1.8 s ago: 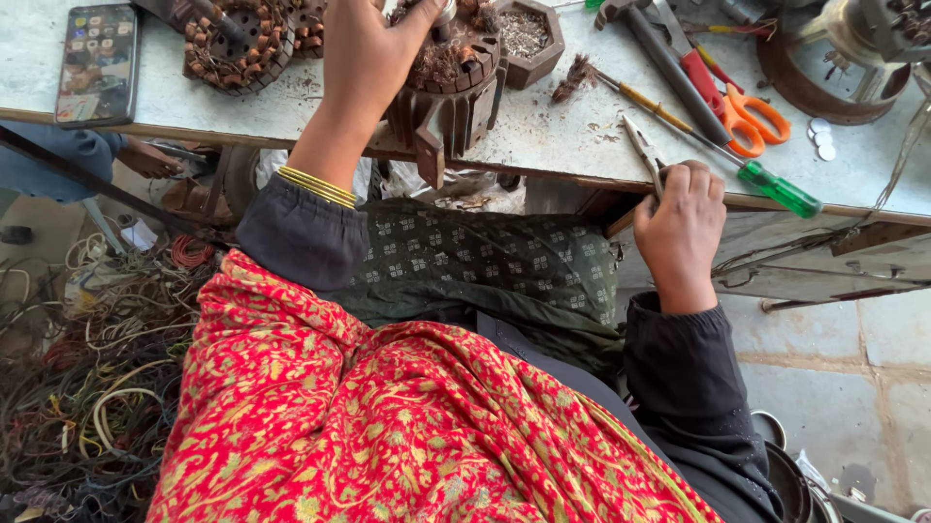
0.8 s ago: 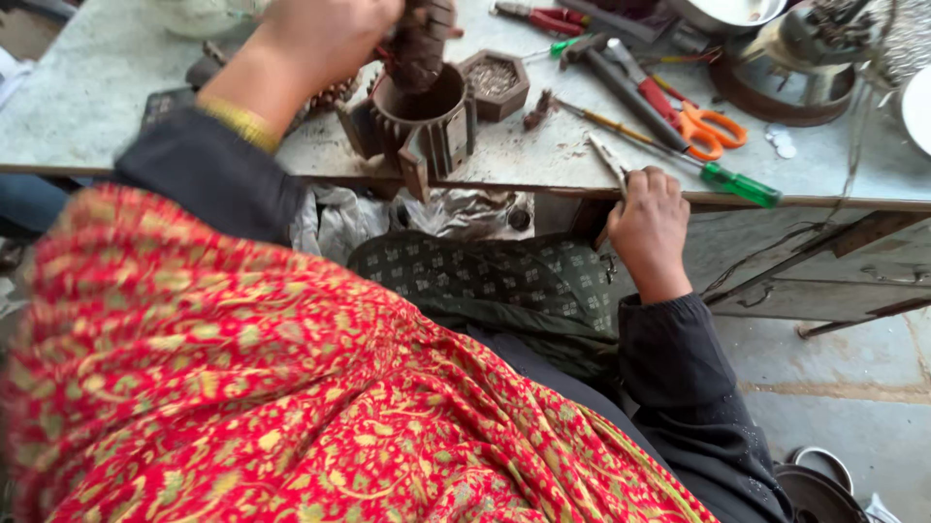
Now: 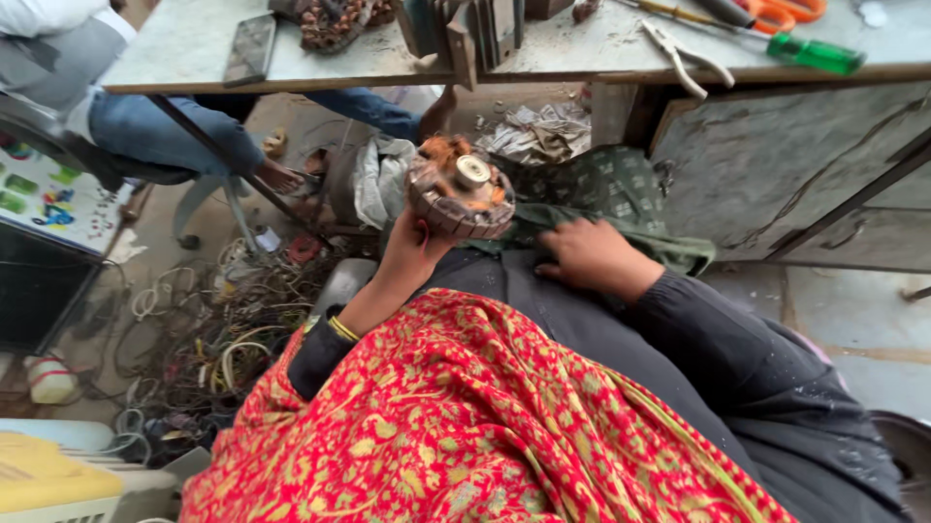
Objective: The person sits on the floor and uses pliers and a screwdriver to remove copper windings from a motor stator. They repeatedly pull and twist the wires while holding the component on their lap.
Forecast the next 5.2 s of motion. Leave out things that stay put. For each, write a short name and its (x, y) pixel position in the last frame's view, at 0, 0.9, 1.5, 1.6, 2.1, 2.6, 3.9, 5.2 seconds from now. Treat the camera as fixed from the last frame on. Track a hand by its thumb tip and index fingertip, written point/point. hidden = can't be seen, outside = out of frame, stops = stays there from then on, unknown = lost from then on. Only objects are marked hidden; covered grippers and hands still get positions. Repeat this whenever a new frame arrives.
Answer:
round motor stator with copper windings: (461, 189) (551, 209) (604, 230) (609, 230) (615, 233) (614, 233) (610, 242) (613, 229)
left hand: (456, 232)/(448, 194) (535, 209)/(549, 197) (593, 249)/(604, 226) (597, 246)/(608, 222) (609, 245)/(616, 227) (606, 243)/(615, 230) (602, 255)/(615, 237) (603, 251)/(619, 225)
right hand: (542, 275)/(549, 246) (672, 338)/(656, 327) (645, 317)/(639, 307) (648, 314)/(642, 310) (651, 309)/(647, 305) (652, 302)/(649, 305) (654, 297)/(648, 299) (737, 154)/(746, 143)

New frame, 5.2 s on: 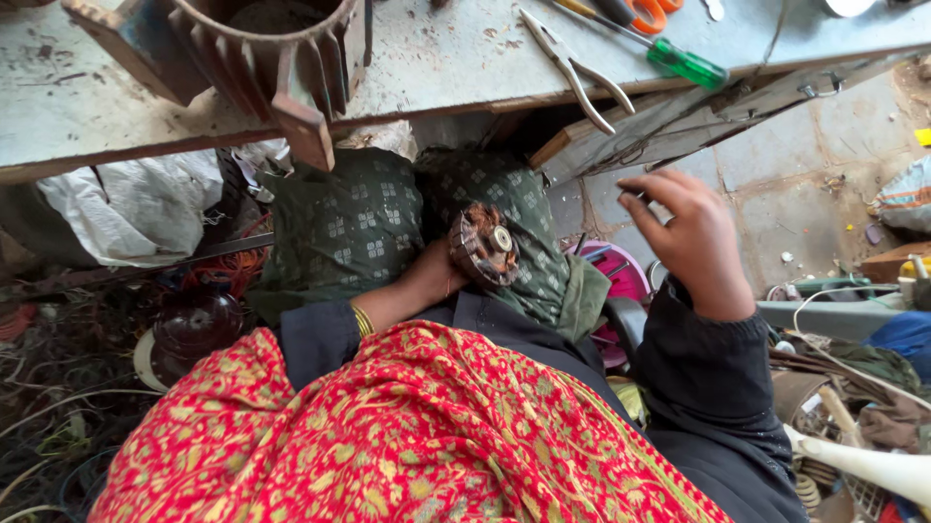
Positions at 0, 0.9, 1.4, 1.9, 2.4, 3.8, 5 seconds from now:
round motor stator with copper windings: (484, 244) (480, 241) (466, 230) (481, 220) (489, 221) (489, 229) (498, 228)
silver long-nose pliers: (570, 65) (592, 148) (537, 295) (538, 286) (549, 283) (539, 300) (534, 287)
left hand: (481, 270)/(489, 238) (474, 254)/(484, 229) (466, 257)/(472, 236) (477, 253)/(474, 219) (476, 252)/(490, 223) (485, 276)/(485, 167) (511, 273)/(497, 185)
right hand: (623, 200)/(627, 184) (621, 119)/(627, 117) (543, 333)/(516, 314) (557, 307)/(510, 305) (597, 280)/(513, 291) (565, 311)/(525, 306) (529, 307)/(520, 314)

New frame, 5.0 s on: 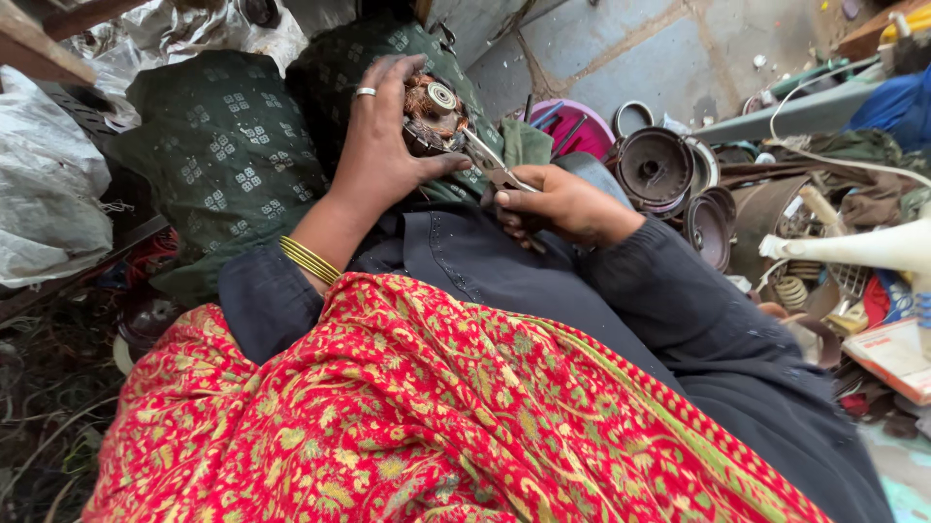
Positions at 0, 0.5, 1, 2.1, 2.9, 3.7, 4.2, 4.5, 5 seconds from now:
round motor stator with copper windings: (433, 115) (434, 114) (433, 121) (426, 85) (427, 100) (435, 117) (440, 124) (440, 108) (448, 107)
silver long-nose pliers: (500, 174) (493, 170) (483, 177) (485, 104) (513, 131) (513, 161) (504, 165) (504, 140) (512, 161)
left hand: (467, 165)/(413, 57) (468, 163)/(409, 57) (464, 169)/(421, 66) (471, 109)/(387, 48) (466, 126)/(409, 57) (462, 154)/(428, 97) (456, 179)/(429, 101) (468, 156)/(422, 82) (476, 151)/(432, 83)
right hand: (497, 199)/(491, 210) (504, 204)/(513, 188) (502, 192)/(484, 224) (520, 140)/(510, 92) (525, 157)/(540, 142) (525, 191)/(516, 182) (529, 193)/(524, 160) (536, 162)/(531, 113) (515, 205)/(527, 144)

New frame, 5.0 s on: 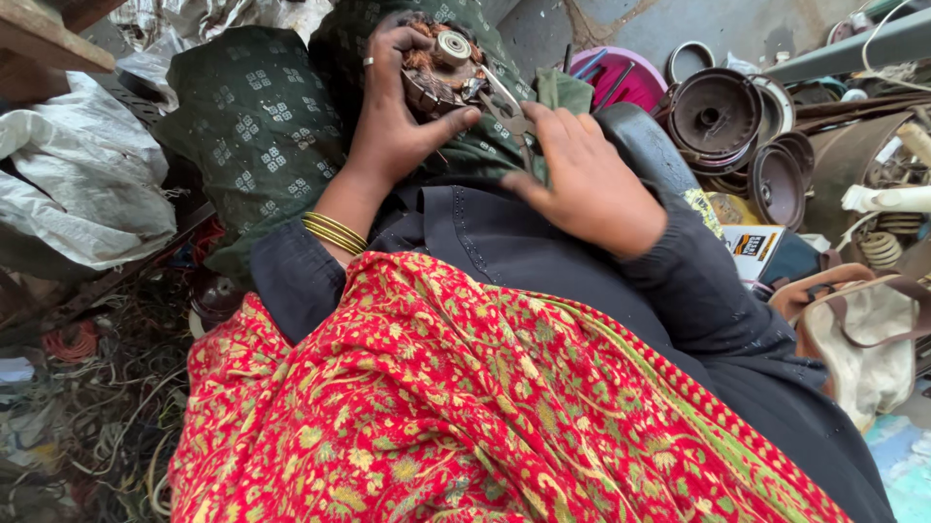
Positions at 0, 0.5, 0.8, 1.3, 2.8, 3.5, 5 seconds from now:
silver long-nose pliers: (515, 123) (528, 130) (525, 119) (502, 103) (515, 125) (505, 115) (494, 102)
left hand: (478, 115)/(422, 41) (474, 103)/(425, 30) (477, 105)/(428, 33) (483, 107)/(426, 36) (451, 131)/(413, 62) (447, 123)/(399, 42) (457, 125)/(409, 4)
right hand: (521, 174)/(531, 103) (565, 149)/(536, 104) (562, 143)/(536, 105) (529, 129)/(520, 77) (516, 180)/(512, 165) (508, 166)/(496, 149) (508, 141)/(507, 120)

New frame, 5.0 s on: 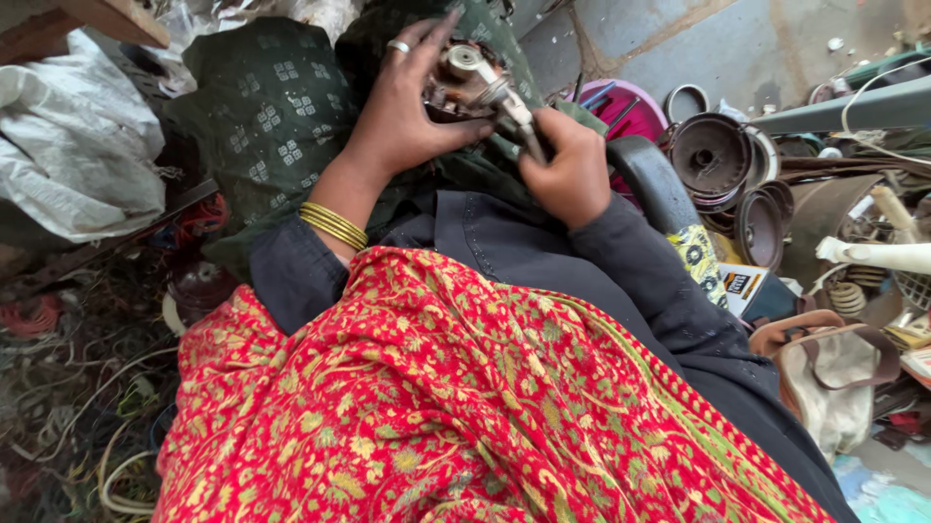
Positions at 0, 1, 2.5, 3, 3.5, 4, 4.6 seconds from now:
round motor stator with copper windings: (463, 80) (460, 82) (460, 85) (463, 81) (481, 82) (474, 85) (467, 80)
left hand: (483, 134)/(452, 16) (485, 134)/(440, 17) (479, 134)/(453, 25) (487, 130)/(458, 21) (509, 132)/(474, 24) (494, 133)/(476, 25) (491, 125)/(465, 27)
right hand: (528, 155)/(530, 134) (520, 160)/(517, 128) (530, 156)/(515, 144) (557, 187)/(544, 110) (549, 165)/(541, 102) (531, 162)/(528, 174) (506, 175)/(546, 132)

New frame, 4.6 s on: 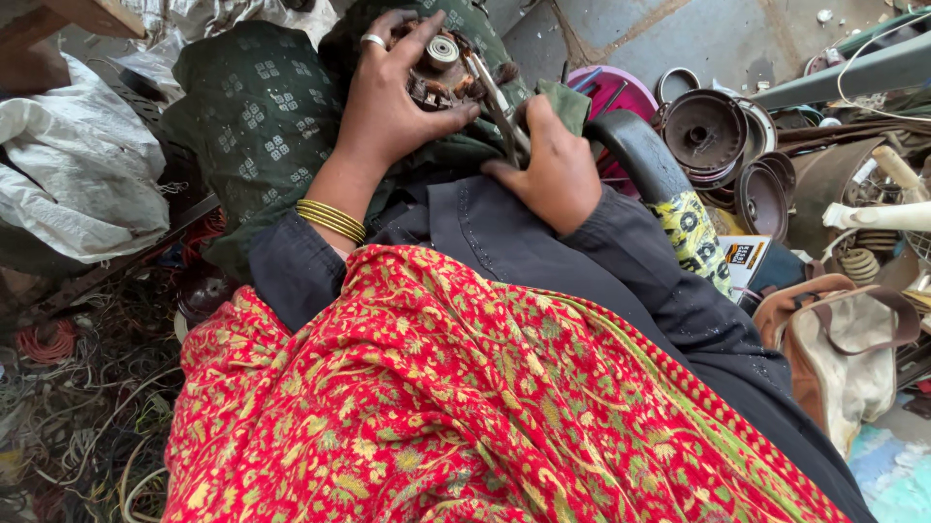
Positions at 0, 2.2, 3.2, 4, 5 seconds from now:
round motor stator with copper windings: (442, 70) (434, 67) (433, 74) (440, 74) (421, 67)
silver long-nose pliers: (502, 113) hidden outside (511, 159) (535, 131)
left hand: (469, 114)/(436, 16) (463, 113)/(419, 8) (465, 121)/(423, 8) (457, 132)/(417, 1) (426, 120)/(396, 3)

